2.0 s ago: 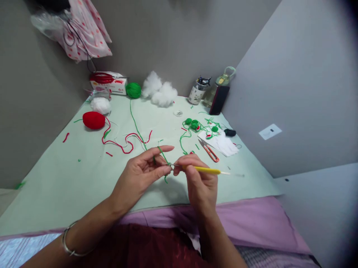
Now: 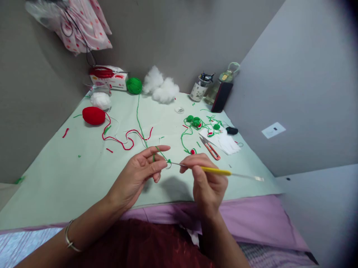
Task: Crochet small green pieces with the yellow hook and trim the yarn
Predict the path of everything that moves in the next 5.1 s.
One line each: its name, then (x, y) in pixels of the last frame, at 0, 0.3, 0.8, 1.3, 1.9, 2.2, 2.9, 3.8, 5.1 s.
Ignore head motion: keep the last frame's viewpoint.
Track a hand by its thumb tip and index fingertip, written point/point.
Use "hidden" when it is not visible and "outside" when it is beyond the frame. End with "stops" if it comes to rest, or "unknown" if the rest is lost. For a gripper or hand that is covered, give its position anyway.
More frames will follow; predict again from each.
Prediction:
yellow crochet hook: (214, 170) (185, 195) (206, 164) (209, 160) (210, 164) (215, 167) (217, 171) (212, 174) (206, 184)
left hand: (170, 160)/(170, 147) (175, 165)/(174, 146) (175, 163)/(176, 149) (168, 163)/(175, 152) (173, 165)/(174, 148) (170, 162)/(173, 151) (173, 168)/(170, 143) (170, 171)/(167, 136) (176, 169)/(168, 141)
right hand: (192, 165)/(183, 164) (174, 172)/(168, 164) (187, 162)/(181, 162) (197, 158)/(190, 160) (193, 162)/(185, 164) (196, 163)/(189, 164) (198, 165)/(189, 167) (189, 168)/(182, 167) (185, 171)/(180, 167)

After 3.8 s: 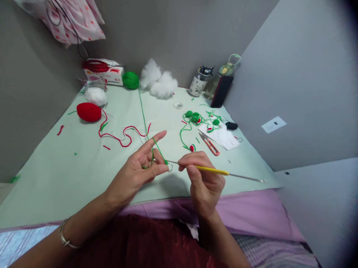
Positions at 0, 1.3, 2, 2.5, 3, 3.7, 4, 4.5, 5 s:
yellow crochet hook: (211, 170) (205, 180) (207, 159) (178, 201) (205, 170) (208, 160) (208, 156) (210, 173) (206, 178)
left hand: (168, 167)/(165, 132) (174, 165)/(166, 137) (172, 163)/(163, 137) (173, 164)/(165, 138) (173, 167)/(165, 137) (172, 161)/(174, 145) (172, 160)/(174, 147) (171, 160)/(172, 148) (172, 162)/(176, 149)
right hand: (188, 164)/(180, 163) (184, 167)/(178, 163) (192, 158)/(184, 159) (172, 175)/(162, 173) (185, 164)/(176, 162) (190, 158)/(183, 160) (193, 157)/(183, 159) (187, 166)/(180, 162) (184, 166)/(179, 160)

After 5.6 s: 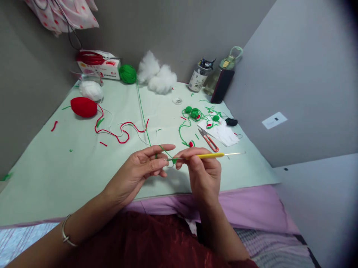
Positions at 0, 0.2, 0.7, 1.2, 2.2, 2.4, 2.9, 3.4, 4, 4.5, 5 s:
yellow crochet hook: (209, 156) (213, 171) (210, 154) (209, 169) (216, 161) (281, 193) (219, 151) (188, 203) (208, 164) (199, 177) (217, 154)
small green crochet piece: (173, 161) (171, 161) (172, 161) (171, 158) (178, 166) (219, 221) (174, 162) (173, 160) (172, 158) (168, 155) (165, 158)
left hand: (169, 158)/(174, 147) (168, 157)/(170, 142) (169, 160)/(169, 140) (170, 159)/(175, 146) (176, 169)/(181, 150) (205, 213)/(211, 176) (170, 158)/(172, 137) (169, 157)/(175, 141) (171, 160)/(169, 135) (169, 155)/(166, 130) (163, 153)/(168, 139)
right hand: (191, 157)/(183, 157) (186, 166)/(176, 160) (193, 155)/(183, 156) (186, 161)/(180, 156) (197, 162)/(188, 164) (249, 201)/(240, 202) (198, 152)/(189, 156) (173, 173)/(161, 169) (183, 158)/(175, 157) (175, 160)/(166, 155) (196, 152)/(189, 152)

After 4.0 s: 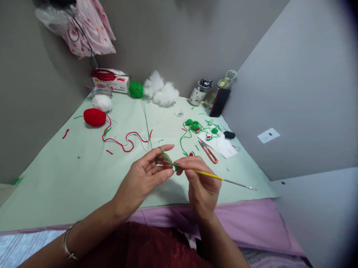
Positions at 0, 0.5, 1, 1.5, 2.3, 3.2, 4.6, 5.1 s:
yellow crochet hook: (208, 174) (200, 185) (215, 165) (212, 163) (191, 202) (212, 162) (177, 199) (207, 165)
small green crochet piece: (176, 167) (172, 165) (170, 168) (169, 168) (170, 167) (166, 163) (169, 166) (166, 168)
left hand: (175, 169)/(173, 146) (173, 165)/(171, 142) (169, 163)/(172, 150) (168, 166)/(174, 149) (169, 165)/(170, 147) (165, 161)/(168, 153) (171, 166)/(168, 147) (165, 164)/(167, 152)
right hand: (185, 168)/(179, 167) (178, 170)/(172, 165) (197, 163)/(191, 163) (199, 161)/(191, 163) (174, 180)/(166, 172) (198, 160)/(189, 161) (171, 176)/(162, 168) (189, 164)/(182, 165)

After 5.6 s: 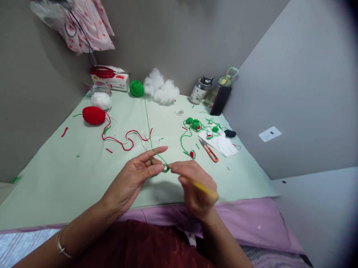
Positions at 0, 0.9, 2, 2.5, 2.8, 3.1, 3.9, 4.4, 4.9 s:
yellow crochet hook: (204, 189) (205, 160) (206, 161) (205, 161) (174, 203) (211, 164) (196, 165) (192, 171) (192, 164)
left hand: (165, 163)/(166, 148) (168, 168)/(166, 147) (162, 162)/(166, 153) (166, 165)/(168, 153) (168, 165)/(169, 150) (163, 163)/(163, 148) (171, 169)/(171, 149) (167, 166)/(169, 151) (171, 172)/(172, 150)
right hand: (179, 176)/(169, 169) (187, 162)/(181, 163) (192, 159)/(187, 161) (191, 162)/(182, 165) (170, 179)/(158, 174) (191, 164)/(182, 164) (176, 164)/(172, 164) (169, 170)/(171, 169) (169, 170)/(171, 168)

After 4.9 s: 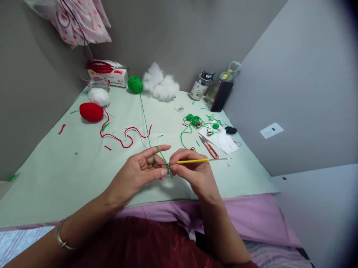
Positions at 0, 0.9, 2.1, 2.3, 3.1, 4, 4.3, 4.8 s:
yellow crochet hook: (193, 161) (190, 166) (200, 168) (204, 160) (211, 163) (206, 165) (199, 167) (200, 161)
small green crochet piece: (169, 170) (169, 163) (168, 165) (165, 162) (165, 160) (166, 163) (168, 168) (170, 168)
left hand: (171, 170)/(172, 147) (168, 163)/(169, 148) (168, 163)/(170, 155) (164, 161)/(165, 156) (164, 159)/(166, 156) (165, 161)/(165, 157) (169, 167)/(167, 146) (169, 164)/(168, 146)
right hand: (169, 167)/(171, 165) (167, 165)/(171, 159) (178, 159)/(175, 158) (187, 155)/(180, 155) (192, 155)/(185, 154) (185, 160)/(178, 160) (183, 163)/(174, 166) (186, 161)/(178, 162)

